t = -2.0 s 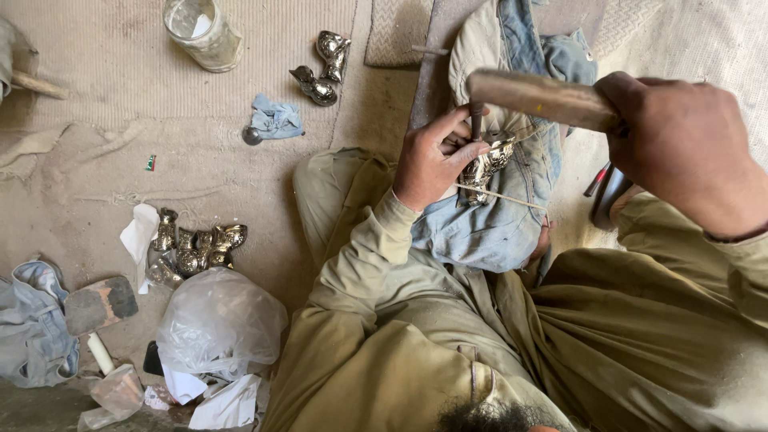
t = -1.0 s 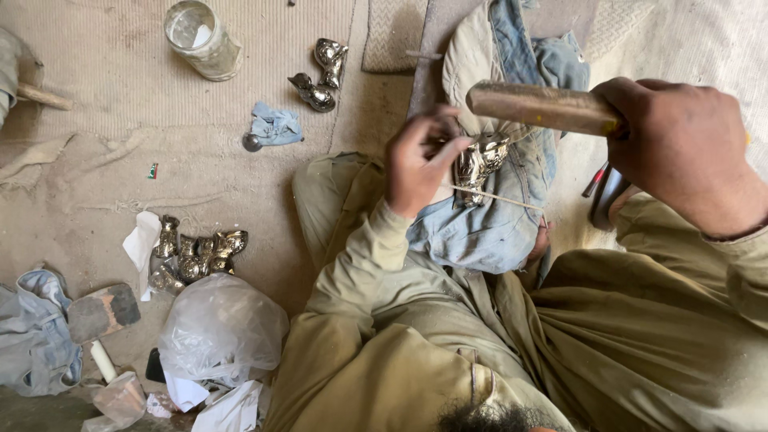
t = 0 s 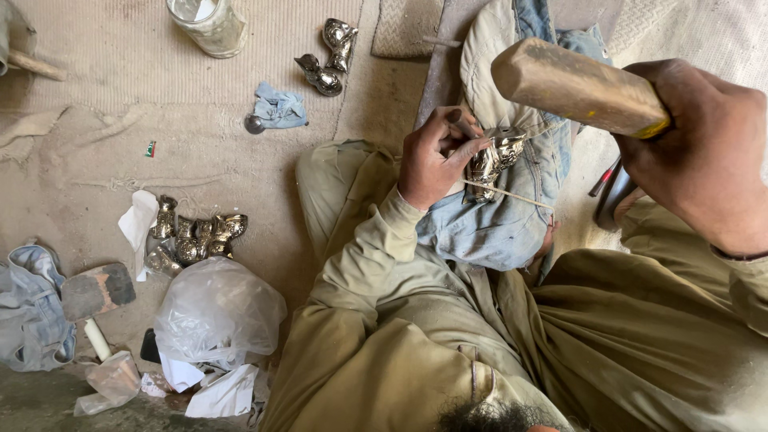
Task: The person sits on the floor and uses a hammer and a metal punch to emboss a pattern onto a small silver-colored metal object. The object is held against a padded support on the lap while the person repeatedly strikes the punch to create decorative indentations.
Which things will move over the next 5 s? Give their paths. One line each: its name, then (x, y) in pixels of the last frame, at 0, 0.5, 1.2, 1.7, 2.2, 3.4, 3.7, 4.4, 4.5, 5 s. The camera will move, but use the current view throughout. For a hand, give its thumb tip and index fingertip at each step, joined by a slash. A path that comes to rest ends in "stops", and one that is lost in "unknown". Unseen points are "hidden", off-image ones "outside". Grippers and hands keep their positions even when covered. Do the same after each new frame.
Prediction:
wooden mallet stick with yellow end: (590, 91) (560, 127) (551, 141) (566, 126) (581, 113) (578, 116) (548, 130) (572, 142) (579, 137) (572, 143)
dark metal punch: (466, 128) (451, 147) hidden hidden (451, 132) (461, 134) hidden hidden hidden hidden
left hand: (484, 140)/(471, 122) (474, 143)/(463, 128) (474, 146)/(468, 127) (476, 142)/(463, 125) (475, 143)/(460, 125) (482, 146)/(470, 133) (483, 148)/(469, 135) (485, 152)/(484, 141) (483, 155)/(472, 139) (480, 158)/(473, 141)
right hand: (599, 113)/(619, 82) (621, 130)/(624, 97) (613, 122)/(614, 96) (604, 124)/(614, 106) (613, 104)/(633, 92) (619, 114)/(627, 105) (604, 119)/(609, 109) (622, 135)/(632, 116) (613, 133)/(629, 117) (622, 137)/(639, 129)

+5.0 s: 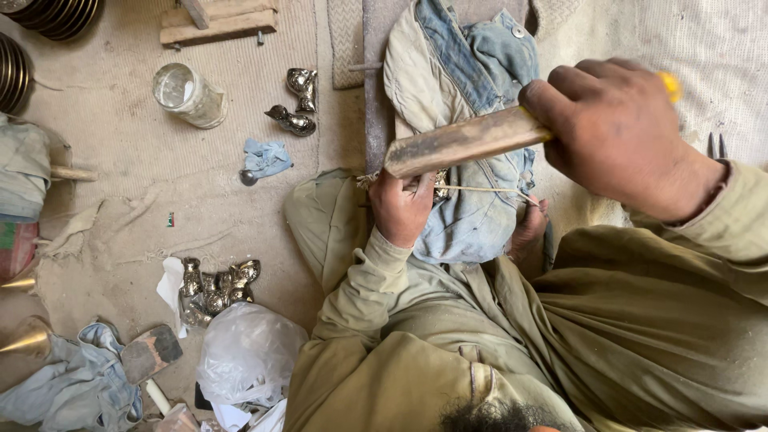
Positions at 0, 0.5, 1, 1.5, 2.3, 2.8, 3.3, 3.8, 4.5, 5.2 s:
wooden mallet stick with yellow end: (498, 132) (520, 103) (507, 85) (470, 109) (470, 113) (473, 106) (478, 108) (469, 100) (472, 98) (464, 99)
dark metal punch: hidden (356, 155) (412, 136) hidden hidden hidden hidden (421, 134) stops
left hand: (433, 165)/(420, 151) (382, 152)/(366, 147) (430, 142)/(414, 128) (440, 140)/(421, 120) (437, 135)/(424, 111) (445, 134)/(432, 112) (438, 141)/(421, 118) (438, 135)/(424, 127) stops
right hand: (543, 114)/(552, 104) (559, 109)/(557, 96) (557, 94)/(524, 51) (529, 90)/(487, 59) (531, 90)/(479, 56) (522, 81)/(472, 53) (527, 92)/(476, 65) (532, 103)/(475, 61) (528, 96)/(465, 64) (532, 96)/(470, 67)

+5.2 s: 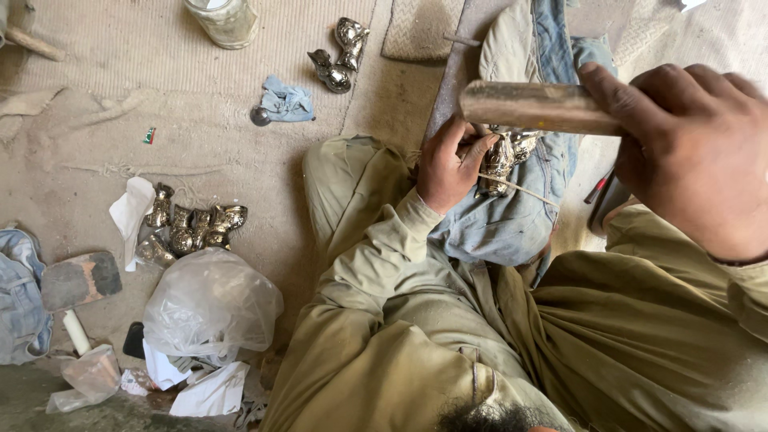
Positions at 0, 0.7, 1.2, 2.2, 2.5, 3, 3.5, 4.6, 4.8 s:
wooden mallet stick with yellow end: (566, 108) (577, 101) (572, 100) (558, 94) (561, 85) (601, 108) (546, 117) (594, 105) (600, 111)
dark metal punch: (478, 130) (480, 128) (475, 128) (473, 132) (473, 133) (461, 125) (499, 124) (502, 131) (501, 134)
left hand: (494, 135)/(483, 124) (497, 139)/(488, 122) (495, 143)/(484, 122) (495, 148)/(483, 129) (493, 150)/(482, 134) (482, 139)/(473, 121) (496, 142)/(498, 127) (512, 156)/(504, 124) (510, 157)/(505, 126)
right hand: (633, 127)/(597, 78) (634, 116)/(597, 79) (629, 100)/(589, 68) (628, 101)/(585, 56) (629, 97)/(600, 61) (649, 118)/(618, 77) (541, 174)/(533, 140) (648, 124)/(621, 74) (653, 123)/(623, 77)

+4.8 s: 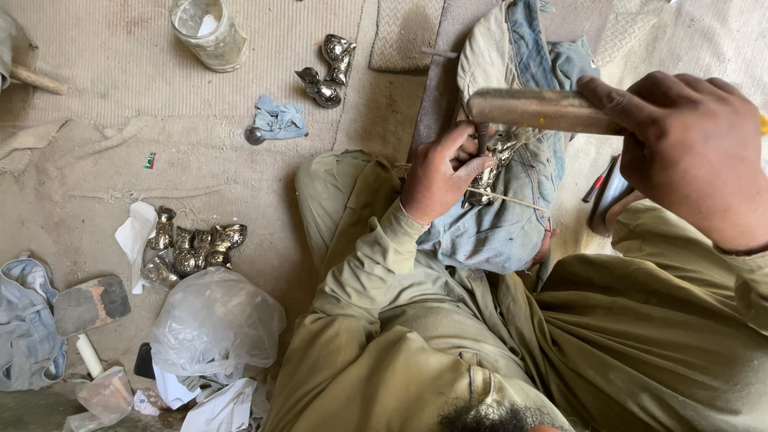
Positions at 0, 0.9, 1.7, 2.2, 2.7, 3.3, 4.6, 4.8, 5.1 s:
wooden mallet stick with yellow end: (574, 112) (564, 110) (554, 103) (564, 87) (563, 88) (566, 103) (564, 111) stops
dark metal punch: (482, 138) (480, 141) (466, 140) (478, 137) (457, 134) (478, 134) (485, 137) stops
left hand: (494, 161)/(486, 131) (489, 164)/(489, 129) (487, 155)/(475, 135) (491, 157)/(486, 125) (473, 139)/(461, 117) (492, 145)/(482, 124) (495, 148)/(485, 138) stops
right hand: (629, 120)/(593, 77) (620, 126)/(590, 81) (607, 131)/(581, 70) (611, 120)/(589, 62) (619, 115)/(598, 64) (619, 130)/(604, 65) (626, 124)/(595, 83) (628, 131)/(593, 89) (640, 133)/(604, 90)

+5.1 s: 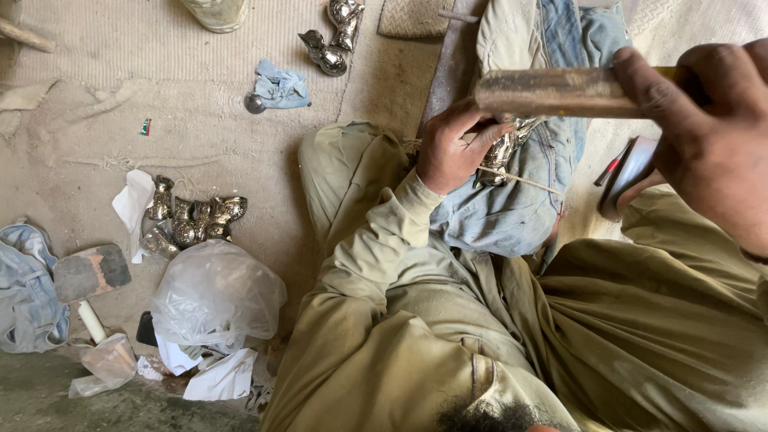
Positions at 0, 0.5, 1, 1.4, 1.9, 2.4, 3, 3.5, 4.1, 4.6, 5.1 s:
wooden mallet stick with yellow end: (590, 92) (587, 93) (582, 85) (586, 71) (587, 69) (585, 74) (586, 63) (583, 70) (582, 66) (577, 71) (586, 52)
dark metal punch: (502, 119) (501, 118) (496, 113) (492, 107) (490, 102) stops
left hand: (510, 129)/(501, 116) (506, 126)/(498, 108) (508, 122)/(494, 112) (506, 124)/(505, 97) (507, 122)/(502, 92) (506, 120)/(497, 107) (505, 124)/(498, 87) (507, 122)/(499, 95) (504, 122)/(495, 94) (505, 122)/(499, 98) (504, 124)/(499, 88)
right hand: (672, 114)/(638, 64) (661, 124)/(629, 58) (660, 94)/(630, 55) (667, 88)/(628, 41) (662, 96)/(627, 41) (658, 90)/(625, 45) (670, 84)/(629, 37) (661, 80)/(623, 39) (653, 78)/(619, 38) (646, 76)/(611, 41) (674, 78)/(636, 31)

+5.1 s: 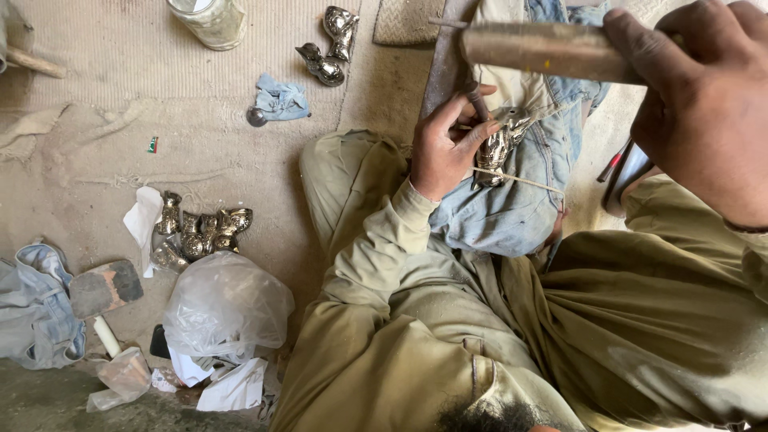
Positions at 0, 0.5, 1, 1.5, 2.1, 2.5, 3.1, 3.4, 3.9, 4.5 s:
wooden mallet stick with yellow end: (574, 53) (577, 64) (583, 71) (582, 77) (551, 67) (580, 78) (560, 86) (592, 80) (582, 84) (572, 86)
dark metal punch: (479, 104) (478, 105) (475, 109) (461, 123) (462, 123) (461, 124) (468, 124) (466, 121) (476, 122) (473, 126)
left hand: (498, 126)/(492, 90) (498, 128)/(491, 94) (496, 125)/(484, 111) (486, 132)/(467, 119) (489, 132)/(468, 119) (488, 133)/(470, 116) (490, 134)/(471, 128) (487, 134)/(473, 116) (496, 129)/(480, 119) (496, 131)/(483, 106)
right hand: (663, 75)/(621, 31) (652, 71)/(612, 46) (655, 76)/(611, 41) (652, 85)/(601, 25) (636, 72)/(593, 32) (630, 65)/(592, 40) (633, 89)/(578, 45) (650, 93)/(601, 50) (659, 100)/(635, 26) (651, 89)/(627, 43)

